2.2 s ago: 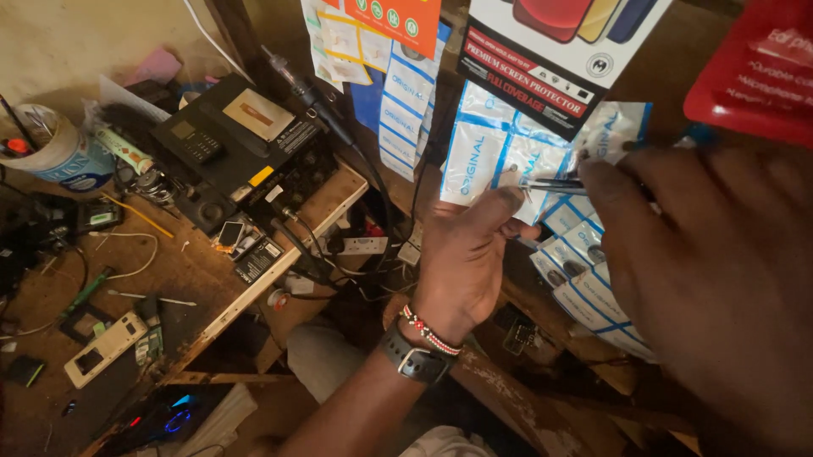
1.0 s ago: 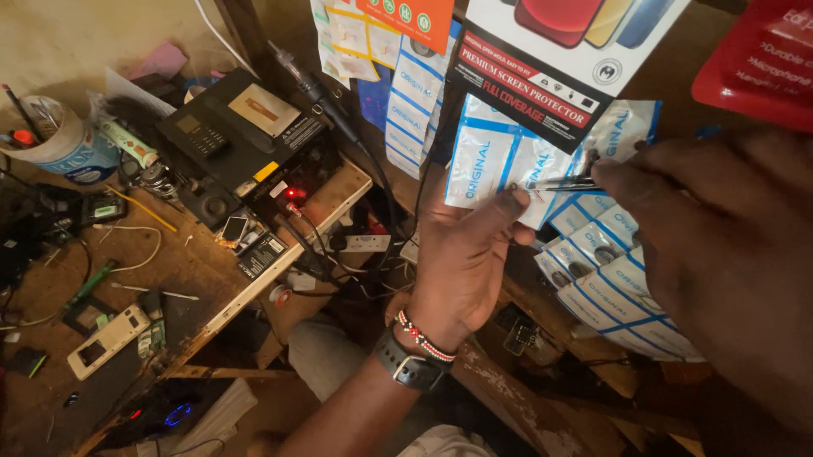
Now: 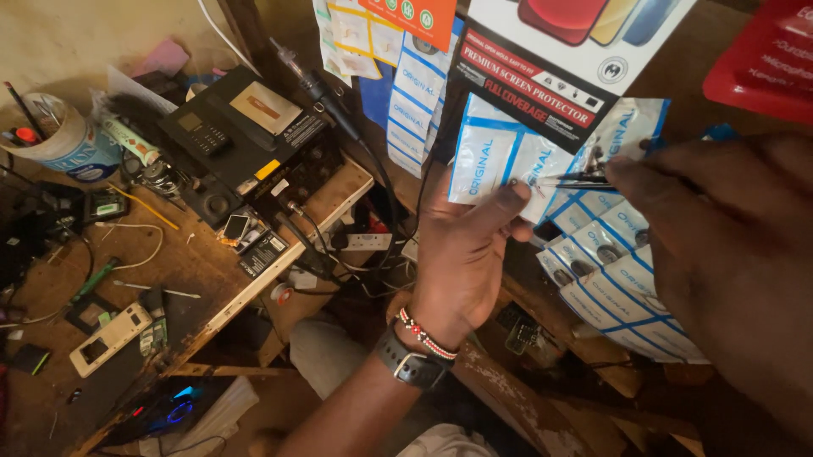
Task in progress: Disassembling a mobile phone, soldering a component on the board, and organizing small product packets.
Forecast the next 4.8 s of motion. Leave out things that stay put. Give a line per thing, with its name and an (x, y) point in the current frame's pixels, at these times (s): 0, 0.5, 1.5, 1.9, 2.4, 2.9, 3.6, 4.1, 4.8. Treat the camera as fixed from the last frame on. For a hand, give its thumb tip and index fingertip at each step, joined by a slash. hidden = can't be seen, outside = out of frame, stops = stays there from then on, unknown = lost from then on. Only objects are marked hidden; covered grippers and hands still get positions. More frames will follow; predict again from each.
black metal tweezers: (594, 182) (584, 186) (603, 182) (595, 186) (605, 186) (597, 187) (621, 220) (586, 192) (603, 202)
left hand: (525, 189)/(495, 158) (523, 190)/(496, 160) (525, 191)/(490, 175) (530, 197)/(492, 177) (528, 197)/(490, 184) (527, 194)/(492, 174) (525, 195)/(496, 171) (531, 189)/(508, 168) (551, 167)/(556, 169)
right hand: (666, 197)/(610, 158) (641, 206)/(604, 168) (655, 213)/(625, 161) (640, 206)/(614, 165) (662, 213)/(628, 173) (638, 209)/(612, 175) (639, 229)/(631, 204) (589, 191)/(573, 155) (602, 193)/(585, 154)

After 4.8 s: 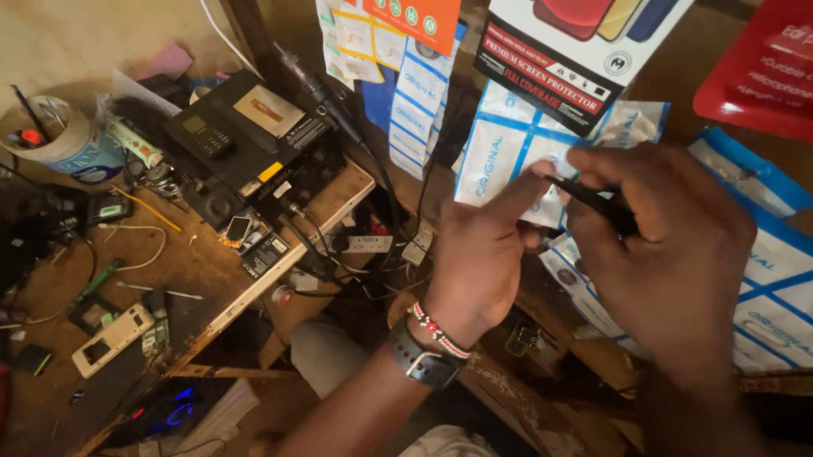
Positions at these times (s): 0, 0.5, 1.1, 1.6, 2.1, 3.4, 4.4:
black metal tweezers: (594, 201) (588, 200) (587, 196) (585, 208) (606, 209) (622, 225) hidden
white and blue sheet of ORIGINAL part packets: (527, 146) (530, 148) (537, 154) (540, 152) (540, 157) (549, 154) (520, 146)
tiny phone component with thin wires: hidden hidden hidden hidden hidden (564, 203) (572, 261)
left hand: (545, 168)/(550, 170) (534, 172)/(545, 185) (544, 173)/(550, 188) (543, 177)/(542, 201) (548, 184)/(547, 193) (558, 186)/(549, 196) (505, 172)/(489, 196)
right hand: (593, 192)/(577, 154) (578, 195)/(577, 177) (571, 186)/(574, 176) (558, 203)/(574, 185) (568, 206)/(574, 209) (568, 200)/(580, 202) (586, 234)/(605, 237)

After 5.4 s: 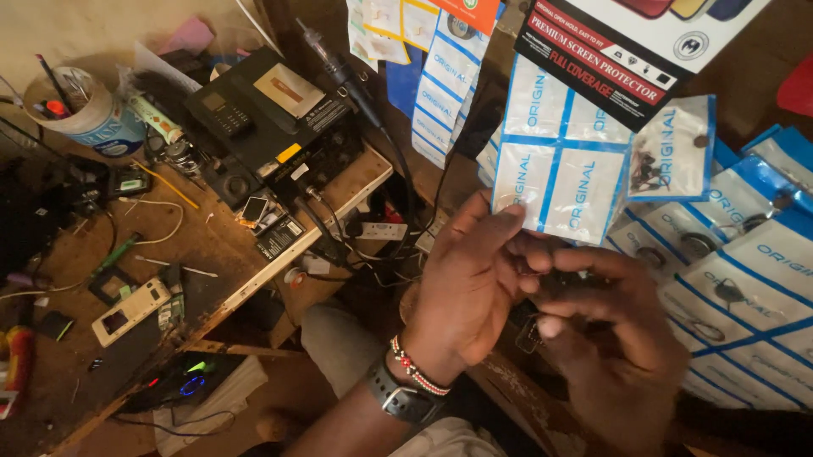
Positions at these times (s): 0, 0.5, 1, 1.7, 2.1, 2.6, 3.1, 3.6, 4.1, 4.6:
black metal tweezers: hidden hidden (657, 344) (757, 317) (735, 313) (735, 344) hidden hidden hidden (655, 309)
white and blue sheet of ORIGINAL part packets: (561, 146) (559, 146) (561, 151) (578, 192) (579, 189) (573, 181) (572, 176) (572, 174) stops
tiny phone component with thin wires: (533, 320) hidden hidden hidden hidden (602, 283) (635, 271) (623, 278) (611, 285) hidden
left hand: (523, 208)/(520, 221) (520, 212)/(513, 228) (509, 213)/(510, 207) (613, 224)/(545, 154) (575, 227)/(550, 174) (566, 219)/(548, 172) (564, 215)/(545, 169) (558, 217)/(537, 165) (561, 213)/(548, 165) (557, 217)/(542, 162)
right hand: (545, 314)/(550, 301) (531, 291)/(530, 275) (570, 308)/(566, 299) (665, 310)/(665, 304) (663, 315)/(652, 300) (629, 289)/(625, 286) (650, 285)/(629, 307) (644, 307)/(634, 302) (652, 308)/(620, 291) (644, 291)/(630, 269)

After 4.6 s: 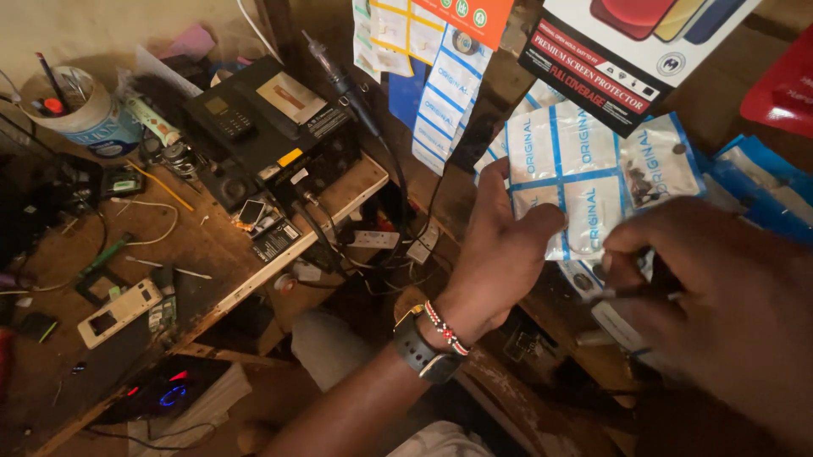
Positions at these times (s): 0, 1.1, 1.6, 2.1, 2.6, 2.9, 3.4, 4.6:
black metal tweezers: (642, 292) (624, 251) (599, 250) (626, 287) (673, 311) (636, 337) (397, 312) hidden
white and blue sheet of ORIGINAL part packets: (563, 179) (558, 174) (559, 171) (564, 176) (580, 172) (580, 172) (580, 172) hidden
tiny phone component with thin wires: hidden hidden hidden hidden (560, 300) (476, 320) (336, 354) hidden
left hand: (554, 211)/(538, 164) (561, 186)/(545, 181) (536, 181)/(548, 184) (539, 197)/(535, 215) (526, 212)/(531, 214) (496, 229)/(510, 225) (308, 367)/(323, 347) (106, 397)/(120, 384)
right hand: (632, 277)/(619, 256) (614, 249)/(605, 226) (590, 254)/(579, 238) (616, 272)/(613, 258) (579, 292)/(566, 283) (564, 318)/(558, 319) (360, 350)/(354, 355) (160, 287)/(171, 284)

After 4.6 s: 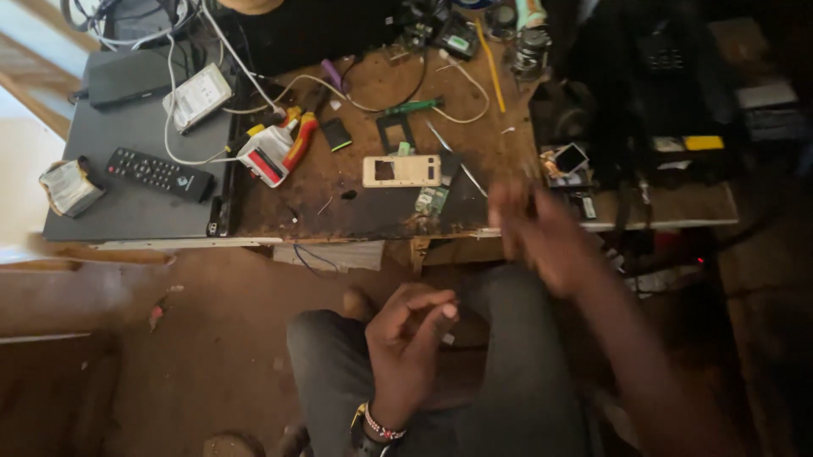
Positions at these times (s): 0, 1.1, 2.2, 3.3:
left hand: (447, 306)/(453, 295) (500, 351)/(497, 360) (492, 350)/(491, 339) (430, 322)/(438, 335)
right hand: (497, 202)/(495, 200) (519, 360)/(509, 346) (513, 351)/(511, 351) (483, 280)/(475, 275)

